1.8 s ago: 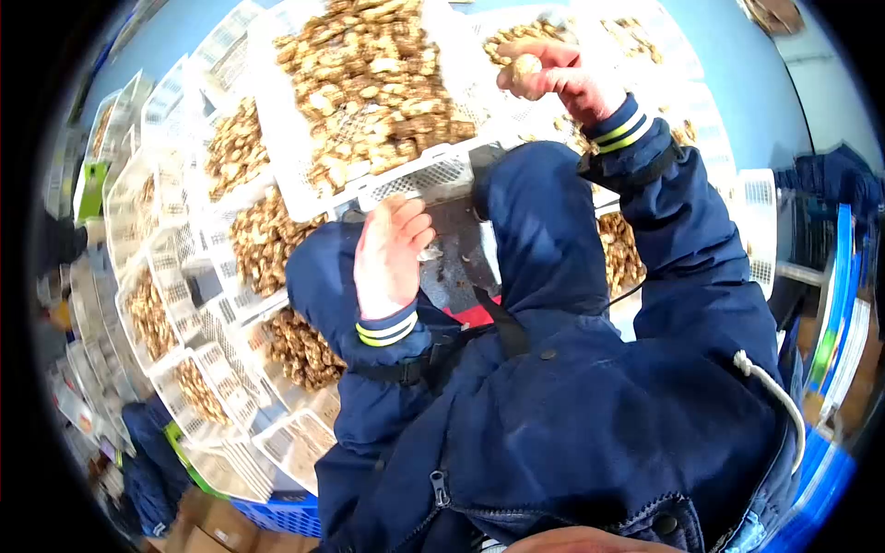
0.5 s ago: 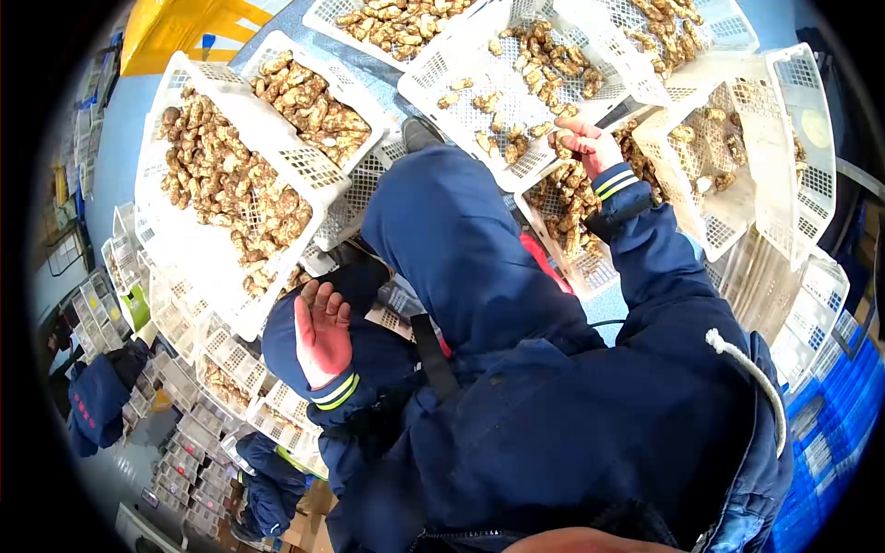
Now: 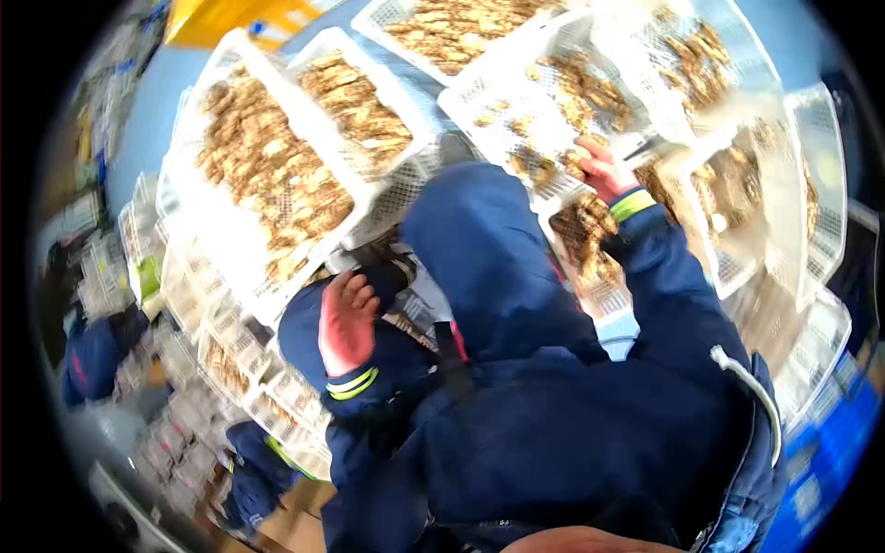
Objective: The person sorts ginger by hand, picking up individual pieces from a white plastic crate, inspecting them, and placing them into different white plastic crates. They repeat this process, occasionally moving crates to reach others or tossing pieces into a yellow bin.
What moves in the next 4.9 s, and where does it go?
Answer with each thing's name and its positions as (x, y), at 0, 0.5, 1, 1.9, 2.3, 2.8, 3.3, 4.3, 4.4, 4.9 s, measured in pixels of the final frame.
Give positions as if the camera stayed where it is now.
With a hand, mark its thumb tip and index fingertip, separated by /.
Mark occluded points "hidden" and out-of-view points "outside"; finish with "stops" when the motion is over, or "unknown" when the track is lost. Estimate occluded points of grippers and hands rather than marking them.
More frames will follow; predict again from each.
left hand: (324, 291)/(346, 272) (317, 300)/(336, 281) (316, 303)/(334, 284) (312, 307)/(331, 289) (312, 310)/(326, 293) (309, 314)/(331, 304) (306, 321)/(331, 299) (331, 303)/(350, 285) stops
right hand: (588, 158)/(575, 138) (589, 149)/(572, 126) (583, 140)/(574, 126) (587, 142)/(571, 119) (603, 133)/(596, 127) (594, 118)/(583, 109) (297, 196)/(278, 177) (296, 241)/(307, 225) (295, 243)/(306, 227) (292, 247)/(305, 230)

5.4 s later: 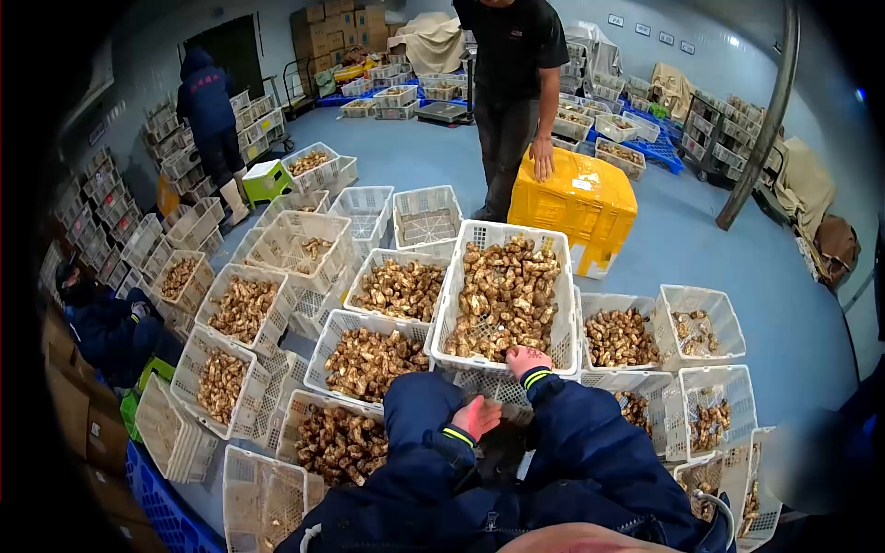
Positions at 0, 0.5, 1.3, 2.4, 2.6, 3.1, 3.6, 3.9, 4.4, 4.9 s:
right hand: (510, 350)/(514, 351) (512, 349)/(516, 352) (511, 350)/(514, 353) (512, 349)/(515, 352) (512, 349)/(515, 351) (511, 350)/(516, 353) (572, 260)/(570, 244) (605, 270)/(616, 249) (489, 374)/(501, 358) (597, 291)/(599, 266)

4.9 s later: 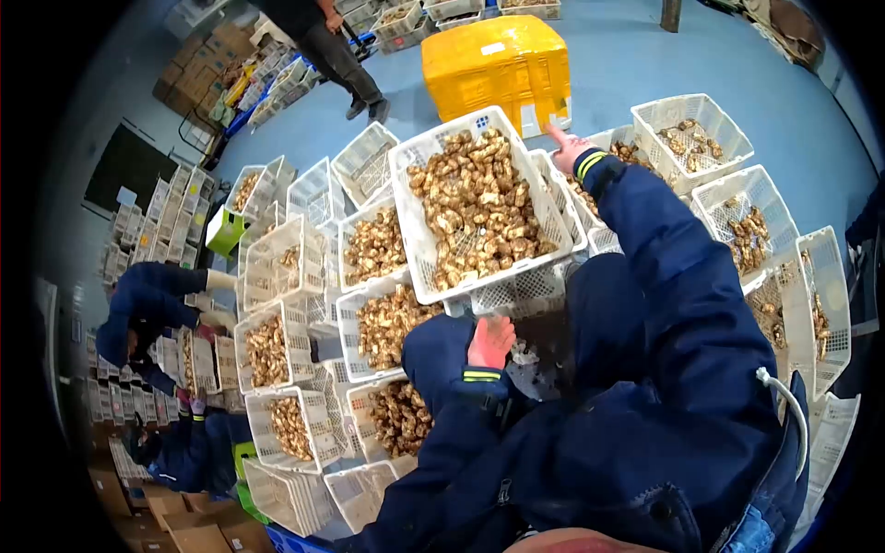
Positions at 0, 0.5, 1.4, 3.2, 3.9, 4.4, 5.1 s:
slender pale ginger piece: hidden hidden hidden hidden (475, 144) (465, 177) (492, 279)
left hand: (479, 319)/(500, 315) (397, 248)/(399, 245) (399, 242)/(405, 250) (494, 326)/(516, 321) (504, 306)/(521, 303) (501, 307)/(517, 303) (487, 312)/(508, 304)
right hand: (552, 152)/(540, 124) (563, 124)/(553, 107) (530, 104)/(525, 91) (511, 291)/(508, 282) (478, 147)/(472, 130) (468, 174)/(457, 167) (490, 288)/(475, 266)

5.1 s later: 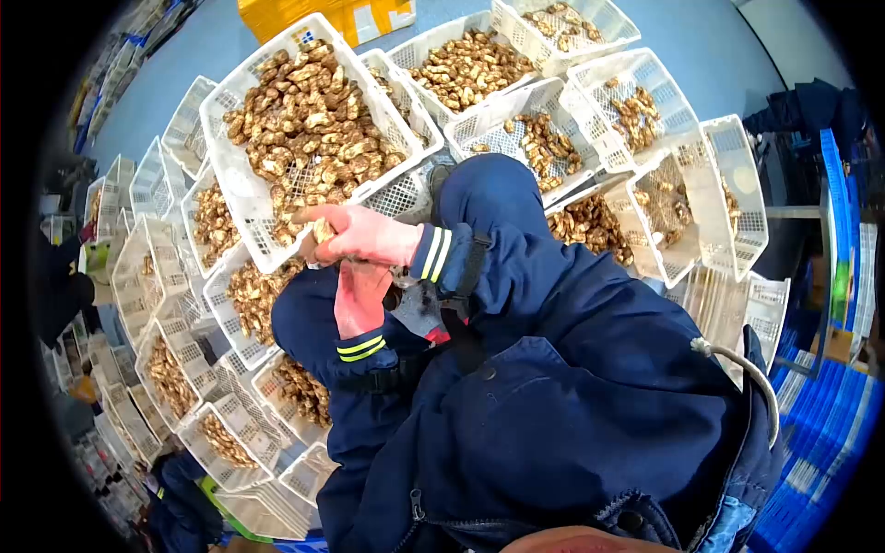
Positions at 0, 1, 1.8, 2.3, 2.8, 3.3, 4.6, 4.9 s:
mottled brown ginger piece: hidden hidden hidden hidden hidden (297, 77) (292, 163) (291, 186)
left hand: (337, 264)/(359, 244) (355, 249)/(381, 239) (343, 253)/(367, 241) (345, 257)/(370, 243) (345, 250)/(370, 236) (317, 257)/(335, 240) (333, 261)/(361, 242) (326, 259)/(360, 237)
right hand: (321, 247)/(298, 222) (378, 48)/(371, 36) (300, 103)/(288, 91) (306, 106)/(285, 92) (427, 54)/(427, 30) (309, 79)/(309, 77) (302, 151)/(275, 133) (306, 168)/(269, 163)

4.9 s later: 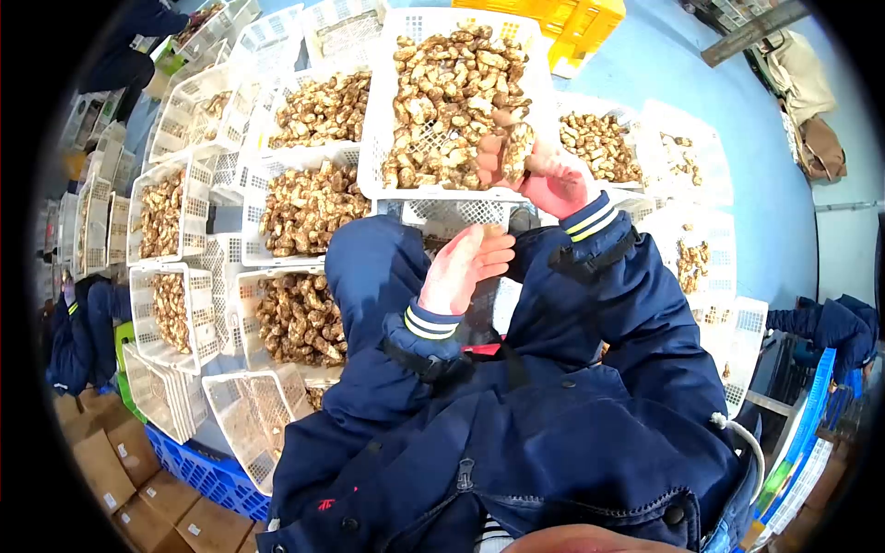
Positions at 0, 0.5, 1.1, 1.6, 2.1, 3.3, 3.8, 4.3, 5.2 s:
mottled brown ginger piece: (516, 152) (456, 196) (467, 197) hidden hidden hidden hidden hidden hidden
brown ginger piece: hidden hidden hidden hidden hidden (482, 156) (386, 93) hidden hidden
left hand: (470, 224)/(499, 227) (442, 216)/(460, 213) (447, 219)/(469, 231) (471, 227)/(484, 226) (434, 203)/(460, 212) (455, 223)/(480, 227) (439, 217)/(462, 218) (431, 209)/(454, 210) (422, 193)/(441, 192)
right hand: (563, 156)/(493, 116) (476, 193)/(441, 156) (479, 207)/(461, 160) (619, 141)/(621, 129) (514, 43)/(519, 37) (493, 152)/(478, 128) (408, 88)/(411, 76) (498, 51)/(499, 45) (495, 53)/(491, 46)

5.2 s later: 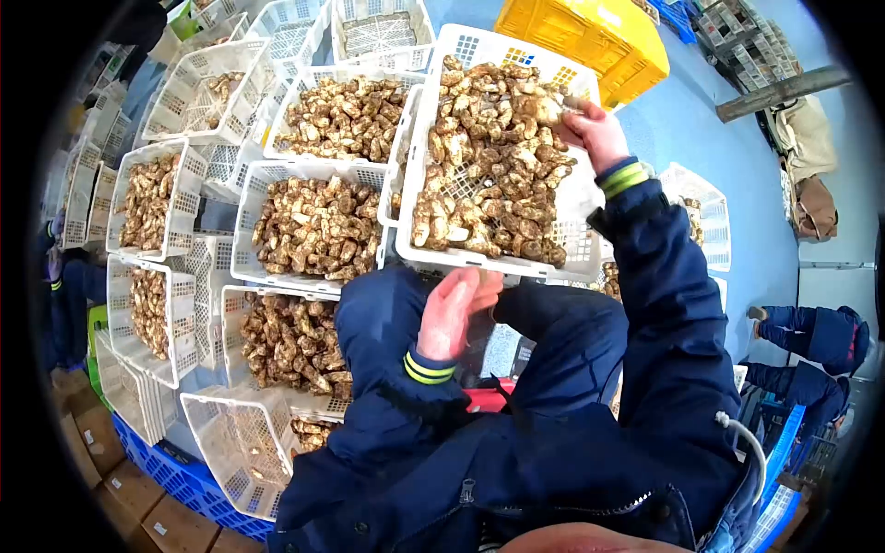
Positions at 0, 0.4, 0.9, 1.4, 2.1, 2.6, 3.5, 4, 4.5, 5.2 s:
large thick ginger piece: (557, 111) (498, 276) (490, 289) (453, 294) hidden hidden hidden hidden hidden hidden
long tan ginger piece: hidden hidden hidden hidden hidden (508, 194) (467, 246) (490, 239) (488, 181) hidden
left hand: (473, 272)/(489, 269) (501, 288)/(511, 259) (489, 294)/(501, 273) (442, 291)/(464, 275) (394, 250)/(426, 236) (459, 261)/(501, 257) (462, 276)/(460, 247) (450, 277)/(466, 264) (440, 276)/(462, 263) (423, 267)/(445, 253)
right hand: (566, 115)/(560, 102) (547, 300)/(537, 266) (572, 261)/(548, 241) (589, 114)/(578, 106) (517, 118)/(523, 100) (531, 185)/(508, 155) (488, 272)/(474, 203) (517, 243)/(489, 189) (505, 172)/(494, 148) (513, 144)/(512, 125)

